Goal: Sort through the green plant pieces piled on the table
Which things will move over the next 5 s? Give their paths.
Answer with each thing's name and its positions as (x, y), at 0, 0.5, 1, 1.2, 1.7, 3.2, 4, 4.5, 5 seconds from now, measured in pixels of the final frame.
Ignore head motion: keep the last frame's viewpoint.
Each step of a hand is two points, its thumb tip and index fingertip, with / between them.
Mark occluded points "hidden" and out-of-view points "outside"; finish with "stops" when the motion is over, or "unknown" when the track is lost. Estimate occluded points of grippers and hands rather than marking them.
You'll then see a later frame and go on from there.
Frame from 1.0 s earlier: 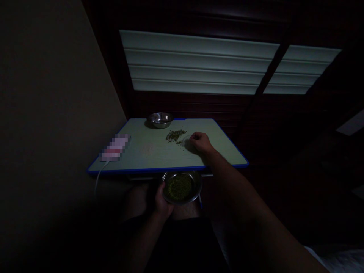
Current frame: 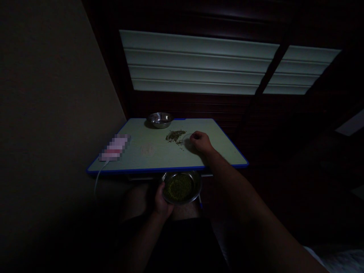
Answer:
small clear plastic scoop: (187, 140) (185, 141) (183, 142) (183, 142) (184, 142) (178, 153) (177, 160) (184, 135) (186, 137)
right hand: (191, 140)/(191, 140) (190, 140)/(190, 140) (189, 141)/(189, 142) (189, 142)/(188, 142) (188, 143)/(189, 143) (183, 153)/(184, 152) (185, 162)/(185, 162) (188, 136)/(191, 134) (191, 138)/(190, 136)

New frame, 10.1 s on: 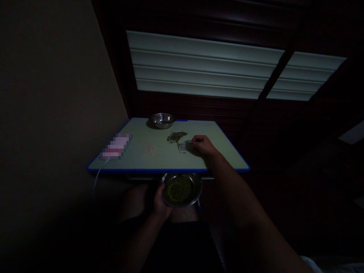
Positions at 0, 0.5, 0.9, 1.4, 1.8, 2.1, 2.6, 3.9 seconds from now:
small clear plastic scoop: (185, 146) (185, 146) (184, 146) (184, 146) (184, 148) (184, 149) (181, 153) (184, 141)

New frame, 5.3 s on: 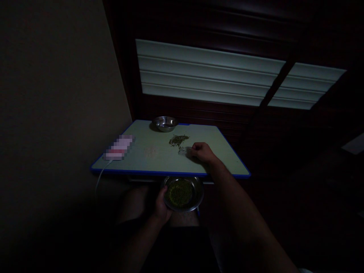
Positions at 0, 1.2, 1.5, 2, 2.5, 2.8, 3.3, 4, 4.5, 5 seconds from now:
small clear plastic scoop: (185, 151) (189, 147) (189, 148) (189, 148) (190, 146) (193, 148) (192, 149) (188, 148) stops
right hand: (191, 152)/(193, 152) (194, 148)/(194, 148) (194, 148)/(194, 148) (194, 147)/(194, 148) (195, 147)/(195, 147) (199, 147)/(198, 148) (199, 149)/(198, 150) (194, 148)/(194, 150) stops

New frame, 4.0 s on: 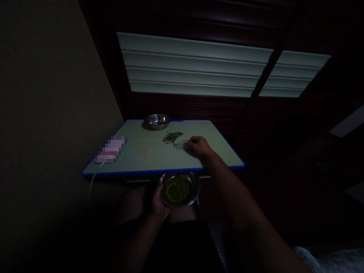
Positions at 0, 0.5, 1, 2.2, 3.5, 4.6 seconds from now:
small clear plastic scoop: (182, 145) (182, 145) (182, 146) (192, 144) (190, 150) (184, 155)
right hand: (188, 144)/(188, 146) (187, 144)/(188, 145) (187, 145)/(189, 145) (200, 143)/(200, 145) (196, 153)/(198, 153) (192, 158)/(189, 152)

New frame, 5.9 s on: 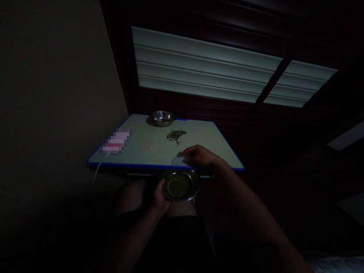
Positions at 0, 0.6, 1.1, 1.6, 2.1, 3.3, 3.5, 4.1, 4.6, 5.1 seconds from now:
small clear plastic scoop: (179, 161) (189, 145) (184, 144) (182, 147) (171, 146) (187, 134) (188, 136) (189, 135) (187, 137) (187, 137)
right hand: (186, 162)/(179, 157) (194, 148)/(193, 143) (191, 147)/(189, 142) (187, 151)/(187, 146) (172, 150)/(174, 145) (188, 136)/(188, 129) (191, 138)/(191, 130) (194, 137)/(192, 136) (193, 139)/(191, 137) (193, 140)/(191, 138)

